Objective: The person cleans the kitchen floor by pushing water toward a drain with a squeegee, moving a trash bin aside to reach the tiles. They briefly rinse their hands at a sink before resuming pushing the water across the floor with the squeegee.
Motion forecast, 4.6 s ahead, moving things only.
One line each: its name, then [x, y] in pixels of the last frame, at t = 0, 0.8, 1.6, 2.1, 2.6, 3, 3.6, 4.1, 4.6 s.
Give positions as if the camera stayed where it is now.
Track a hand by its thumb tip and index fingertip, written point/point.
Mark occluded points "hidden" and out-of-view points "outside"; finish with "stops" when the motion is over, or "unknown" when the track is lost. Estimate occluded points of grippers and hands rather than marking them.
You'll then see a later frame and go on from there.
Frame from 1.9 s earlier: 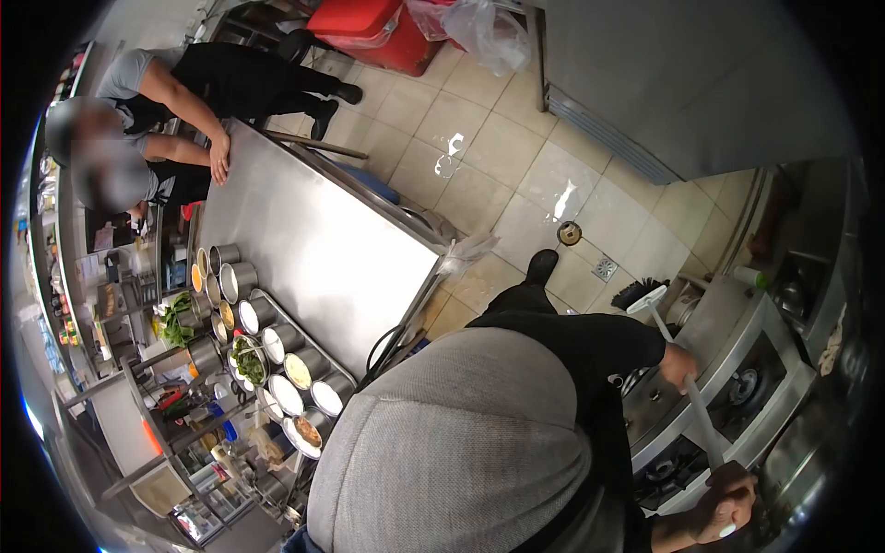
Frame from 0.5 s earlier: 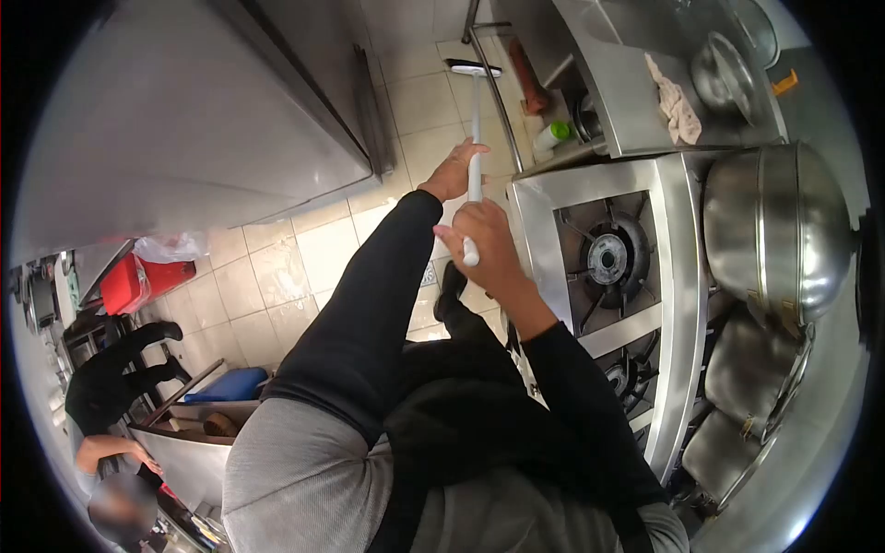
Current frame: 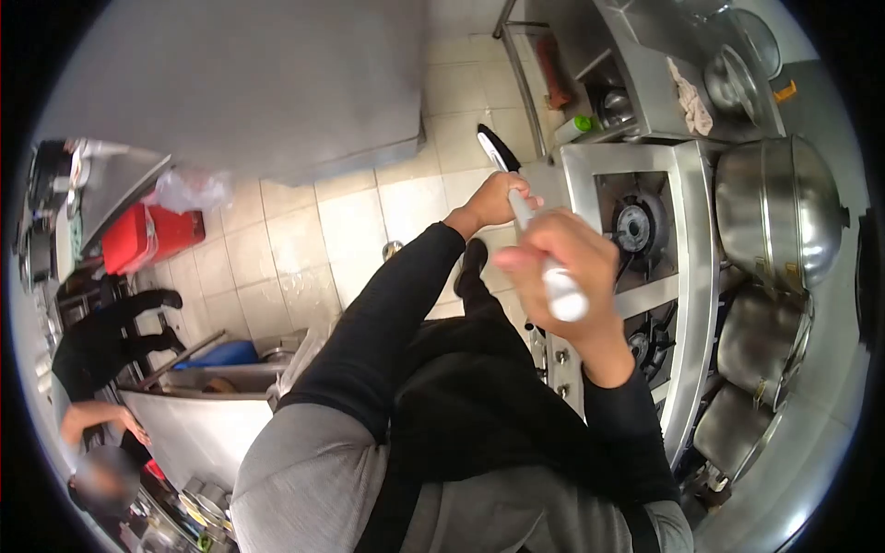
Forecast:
white long-handled floor broom with black bristles: [519, 206] [503, 438] [416, 381] [376, 379] [535, 397] [449, 383] [572, 335] [505, 331] [524, 121]
left hand: [542, 194]/[517, 194] [535, 404]/[535, 379] [432, 336]/[423, 334] [389, 332]/[383, 325] [548, 359]/[544, 349] [435, 338]/[425, 336] [561, 291]/[560, 288] [479, 311]/[465, 303] [503, 106]/[520, 101]
right hand: [490, 257]/[529, 253] outside [545, 508]/[546, 496] [486, 494]/[494, 479] [598, 552]/[616, 525] [557, 474]/[558, 469] [668, 510]/[663, 482] [650, 523]/[666, 496] [551, 154]/[545, 149]

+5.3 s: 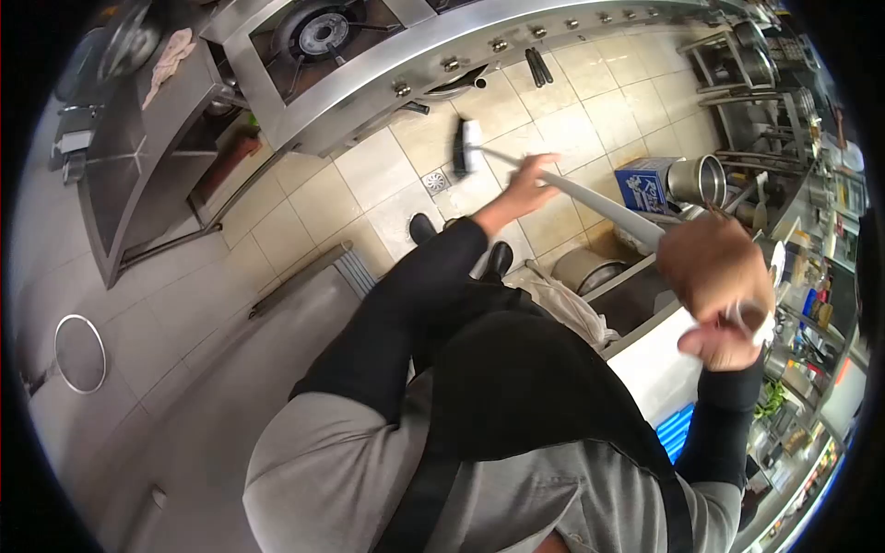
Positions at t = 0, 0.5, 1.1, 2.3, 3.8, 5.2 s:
white long-handled floor broom with black bristles: [564, 185] [661, 306] [732, 307] [311, 185] [259, 194] [730, 168]
left hand: [563, 185]/[559, 159] [601, 270]/[594, 276] [680, 257]/[665, 250] [347, 165]/[344, 168] [288, 179]/[279, 177] [684, 172]/[685, 169]
right hand: [696, 356]/[724, 306] [795, 382]/[770, 371] [777, 463]/[776, 444] outside/[508, 16] [252, 230]/[266, 228] [795, 212]/[788, 227]

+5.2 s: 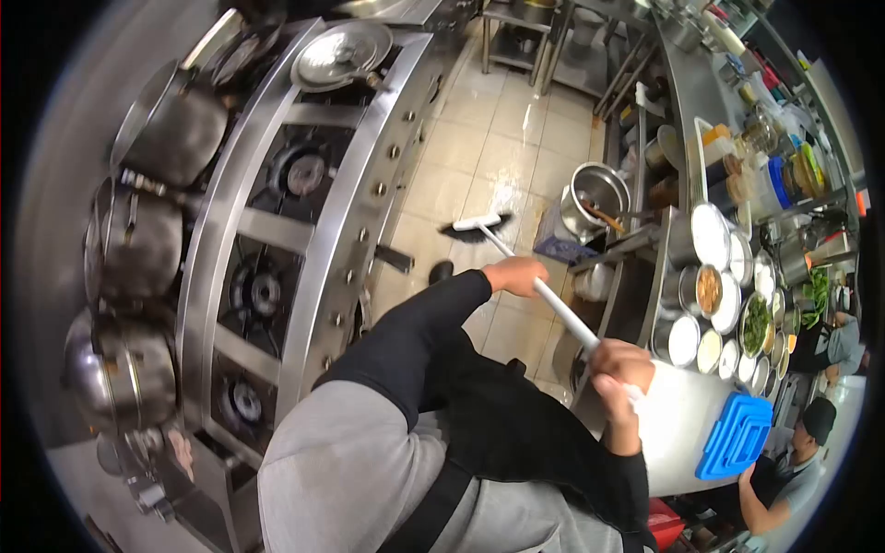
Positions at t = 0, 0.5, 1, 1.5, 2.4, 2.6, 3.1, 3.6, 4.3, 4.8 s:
white long-handled floor broom with black bristles: [546, 293] [537, 99] [535, 61] [608, 43] [623, 42] [629, 35] [547, 13] [619, 26] [468, 161] [395, 403]
left hand: [536, 292]/[536, 285] [545, 157]/[542, 151] [527, 89]/[525, 75] [603, 87]/[600, 87] [619, 79]/[619, 80] [624, 69]/[624, 70] [538, 44]/[532, 44] [589, 70]/[584, 70] [430, 211]/[437, 223] [373, 362]/[378, 364]
right hand: [600, 377]/[612, 384] [594, 30]/[617, 71] [566, 50]/[569, 55] outside/[649, 10] [637, 2]/[637, 11] outside/[651, 11] outside outside outside [327, 458]/[309, 411]

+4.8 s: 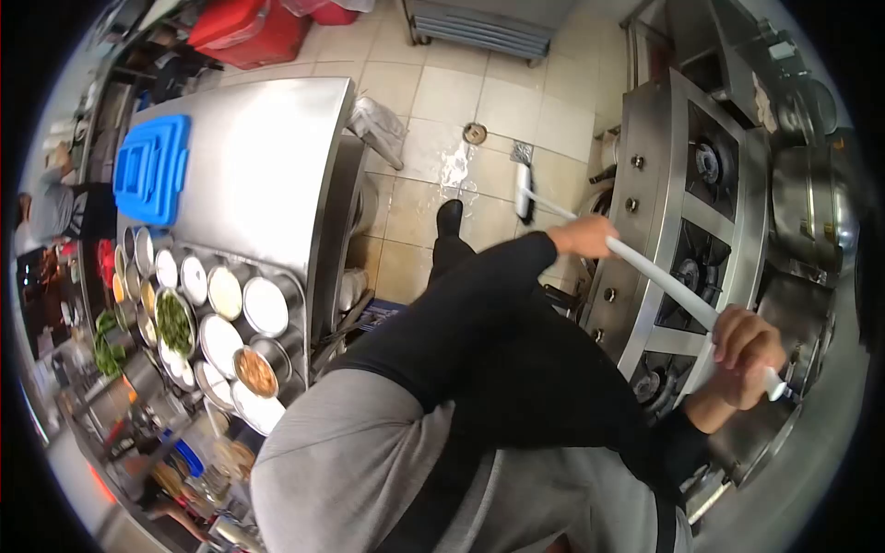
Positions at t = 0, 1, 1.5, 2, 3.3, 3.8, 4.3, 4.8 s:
white long-handled floor broom with black bristles: [624, 252] [650, 54] [674, 19] [680, 8] outside [296, 5] [273, 30] [252, 34]
left hand: [617, 256]/[610, 249] [611, 85]/[606, 86] [653, 41]/[659, 25] [671, 48]/[663, 45] [395, 8]/[386, 10] [310, 35]/[305, 44] [286, 64]/[283, 73] [269, 66]/[268, 73]
right hand: [755, 363]/[741, 368] [773, 76]/[770, 98] [688, 5]/[700, 11] outside outside outside outside outside

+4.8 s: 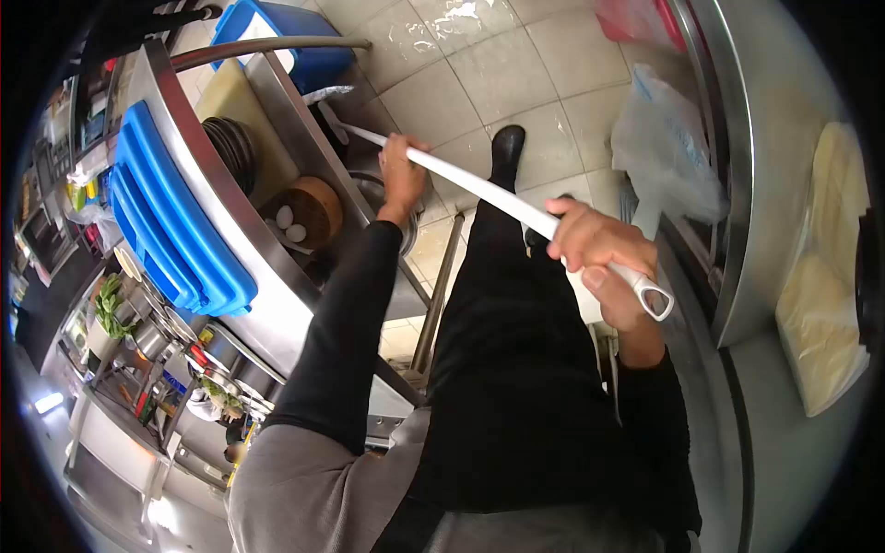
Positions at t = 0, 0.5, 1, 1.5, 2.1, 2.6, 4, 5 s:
white long-handled floor broom with black bristles: [438, 166] [407, 173] [568, 258] outside [478, 83] [605, 445] [498, 517] [543, 497]
left hand: [430, 139]/[419, 146] [415, 143]/[406, 159] [607, 199]/[595, 199] outside [493, 40]/[484, 11] [605, 390]/[610, 377] [498, 489]/[499, 483] [547, 463]/[550, 458]
right hand: [584, 258]/[579, 259] [636, 382]/[636, 365] unknown

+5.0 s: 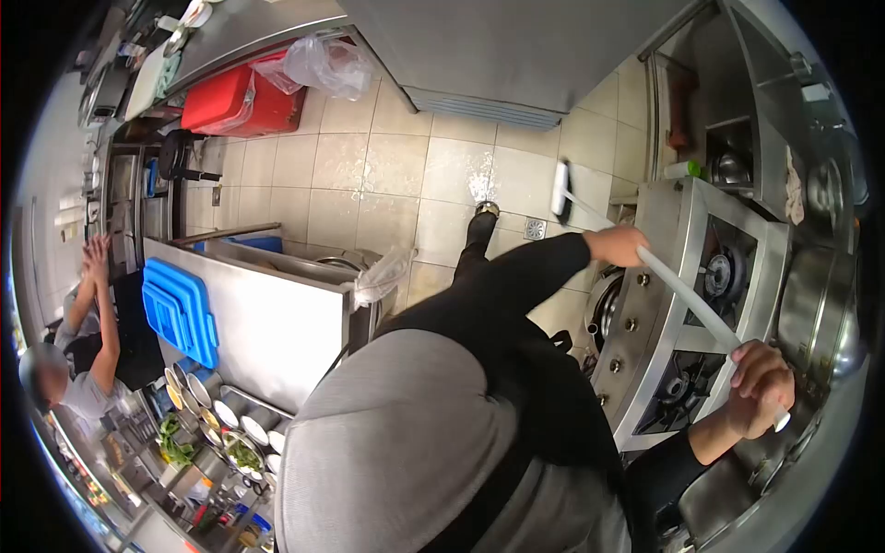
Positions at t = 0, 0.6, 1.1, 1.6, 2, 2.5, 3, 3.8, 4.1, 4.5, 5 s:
white long-handled floor broom with black bristles: [655, 265] [660, 182] [711, 126] [716, 156] [606, 193] [655, 402] [594, 378] [553, 315] [378, 192] [309, 198] [314, 219]
left hand: [641, 263]/[638, 256] [609, 229]/[599, 207] [701, 141]/[704, 117] [701, 170]/[691, 165] [595, 203]/[585, 197] [647, 382]/[643, 368] [563, 328]/[553, 321] [558, 293]/[550, 287] [401, 178]/[399, 172] [384, 180]/[373, 185] [357, 211]/[355, 212]

